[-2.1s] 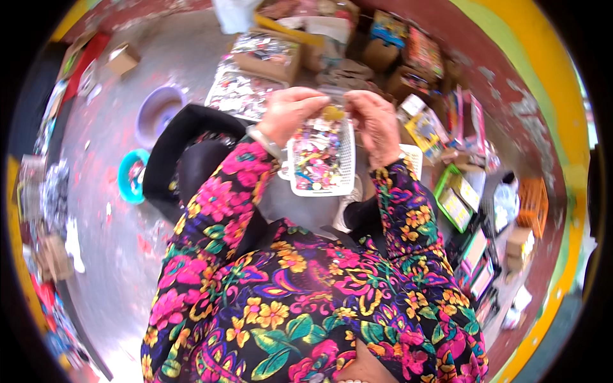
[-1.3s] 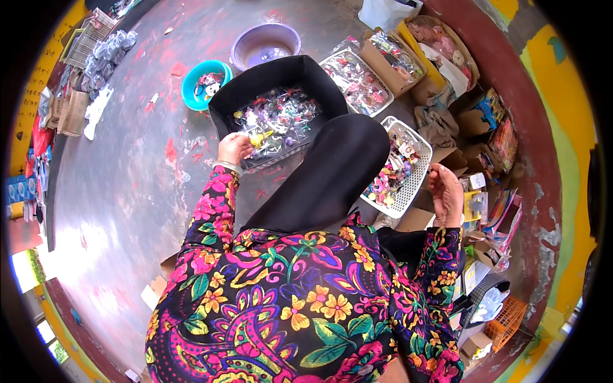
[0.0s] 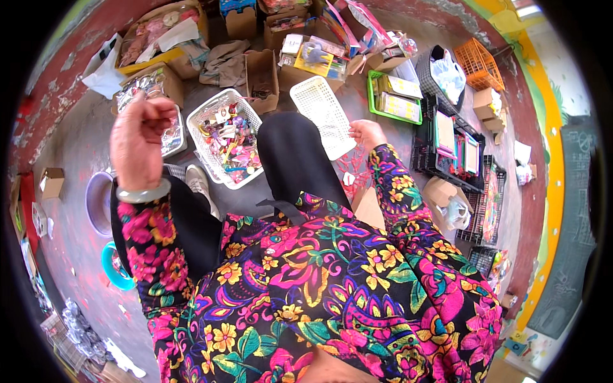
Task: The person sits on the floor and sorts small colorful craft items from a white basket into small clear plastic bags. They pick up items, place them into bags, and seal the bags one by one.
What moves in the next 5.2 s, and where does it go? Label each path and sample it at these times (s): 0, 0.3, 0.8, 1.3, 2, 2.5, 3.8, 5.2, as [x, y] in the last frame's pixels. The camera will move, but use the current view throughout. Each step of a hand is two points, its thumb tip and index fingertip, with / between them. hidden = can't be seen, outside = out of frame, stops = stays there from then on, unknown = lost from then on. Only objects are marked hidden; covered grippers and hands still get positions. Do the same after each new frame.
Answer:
small clear zip bag: hidden hidden hidden hidden [315, 75] [168, 92] [181, 110] [185, 114]
left hand: [138, 98]/[147, 117] [174, 112]/[183, 118] [171, 120]/[178, 131] [173, 122]/[182, 134] [176, 121]/[186, 131] [174, 103]/[181, 98] [189, 118]/[194, 121] [184, 119]/[189, 122]
right hand: [353, 122]/[350, 124] [328, 142]/[331, 143] [318, 143]/[325, 140] [309, 121]/[323, 117] [318, 77]/[315, 78] [187, 91]/[185, 85] [197, 119]/[203, 116] [189, 119]/[197, 118]

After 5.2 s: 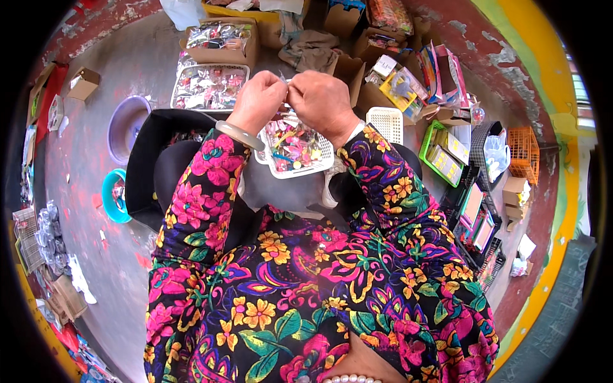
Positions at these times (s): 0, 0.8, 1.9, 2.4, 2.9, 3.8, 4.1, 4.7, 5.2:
small clear zip bag: [285, 81] [282, 69] [282, 89] [276, 81] [286, 81] [291, 83] [291, 83] [285, 77] [272, 74]
left hand: [280, 85]/[282, 90] [277, 77]/[272, 83] [272, 84]/[268, 86] [271, 81]/[267, 79] [278, 85]/[277, 84] [284, 88]/[282, 85] [284, 89]/[280, 85] [279, 81]/[275, 79] [258, 77]/[258, 74]
right hand: [292, 88]/[298, 91] [287, 83]/[300, 86] [285, 96]/[288, 106] [302, 156]/[303, 154] [302, 158]/[302, 157] [300, 161]/[302, 160] [292, 146]/[292, 149] [286, 150]/[285, 152] [318, 63]/[312, 60]

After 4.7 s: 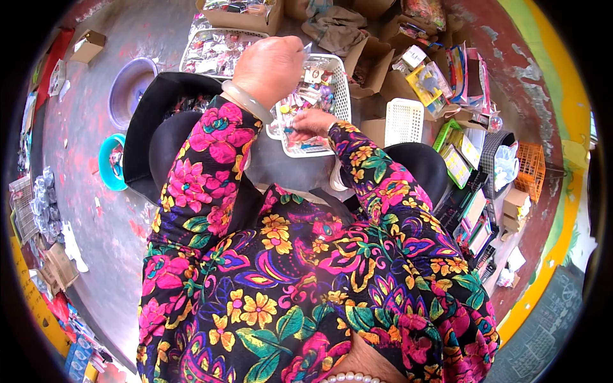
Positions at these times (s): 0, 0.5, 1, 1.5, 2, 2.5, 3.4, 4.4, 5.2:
small clear zip bag: [306, 50] [292, 45] [309, 60] [308, 58] [311, 61] [307, 63] [302, 64] [314, 59] [318, 60]
pink flower hair clip: hidden [326, 36] [305, 60] [305, 59] [309, 62] hidden hidden [312, 68] [316, 69]
left hand: [299, 53]/[294, 51] [277, 46]/[277, 43] [300, 64]/[302, 54] [293, 66]/[289, 63] [292, 62]/[290, 63] [299, 67]/[300, 66] [293, 64]/[293, 62] [313, 68]/[313, 59] [316, 57]/[317, 53]
right hand: [294, 126]/[293, 127] [344, 40]/[338, 36] [332, 57]/[327, 50] [332, 55]/[329, 50] [336, 60]/[332, 54] [323, 73]/[319, 68] [314, 72]/[316, 64] [326, 63]/[324, 60] [330, 53]/[326, 49]

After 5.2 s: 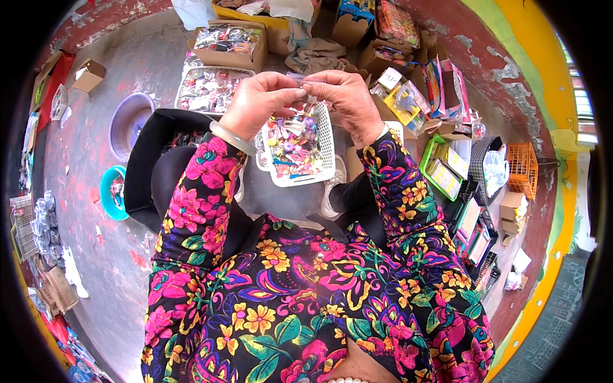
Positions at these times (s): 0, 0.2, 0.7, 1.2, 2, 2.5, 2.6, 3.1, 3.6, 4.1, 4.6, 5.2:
left hand: [297, 91]/[298, 87] [295, 88]/[297, 85] [291, 84]/[292, 83] [294, 83]/[294, 83] [293, 86]/[294, 82] [296, 93]/[297, 89] [295, 89]/[297, 86] [286, 78]/[289, 78] [285, 77]/[289, 78] [295, 85]/[296, 83] [296, 87]/[295, 85] [288, 83]/[286, 85]

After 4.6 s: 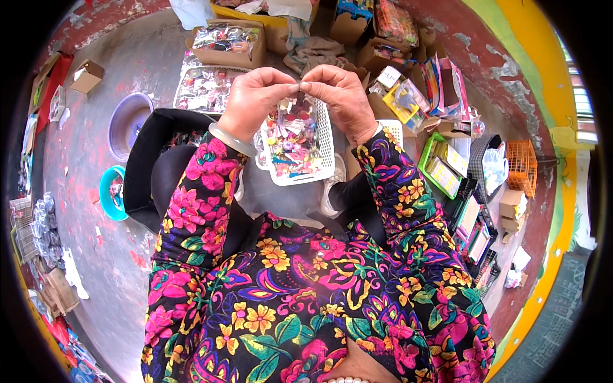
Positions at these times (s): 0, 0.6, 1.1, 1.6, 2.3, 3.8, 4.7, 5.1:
left hand: [294, 86]/[293, 84] [286, 82]/[284, 84] [288, 79]/[288, 75] [294, 87]/[294, 82] [288, 83]/[289, 81] [288, 102]/[289, 99] [295, 94]/[297, 91] [289, 84]/[293, 83]
right hand: [306, 86]/[303, 86] [311, 82]/[309, 82] [313, 75]/[310, 72] [304, 87]/[303, 87] [311, 84]/[309, 83] [309, 92]/[304, 83] [303, 93]/[303, 92] [310, 82]/[307, 85]

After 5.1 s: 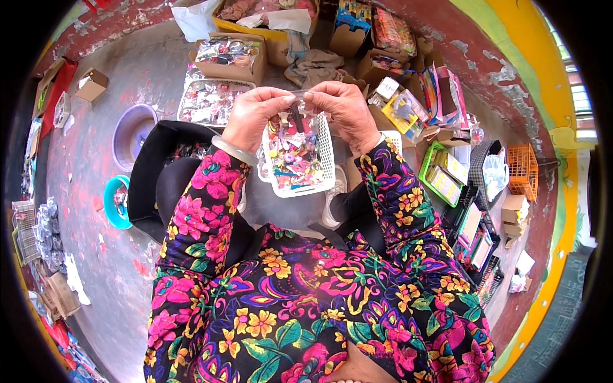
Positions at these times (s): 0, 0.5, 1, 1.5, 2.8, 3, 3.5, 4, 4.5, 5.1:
left hand: [290, 98]/[293, 97] [293, 100]/[298, 100] [295, 103]/[300, 103] [290, 98]/[293, 99] [169, 212]/[168, 213] [150, 199]/[157, 198] [211, 67]/[221, 80] [254, 94]/[260, 105] [263, 99]/[267, 110] [270, 98]/[273, 111]
right hand: [309, 96]/[307, 98] [306, 98]/[304, 100] [305, 101]/[306, 103] [308, 96]/[306, 97] [324, 119]/[319, 122] [329, 118]/[323, 121] [429, 134]/[421, 131] [394, 189]/[392, 187] [365, 185]/[382, 181] [368, 176]/[381, 175]

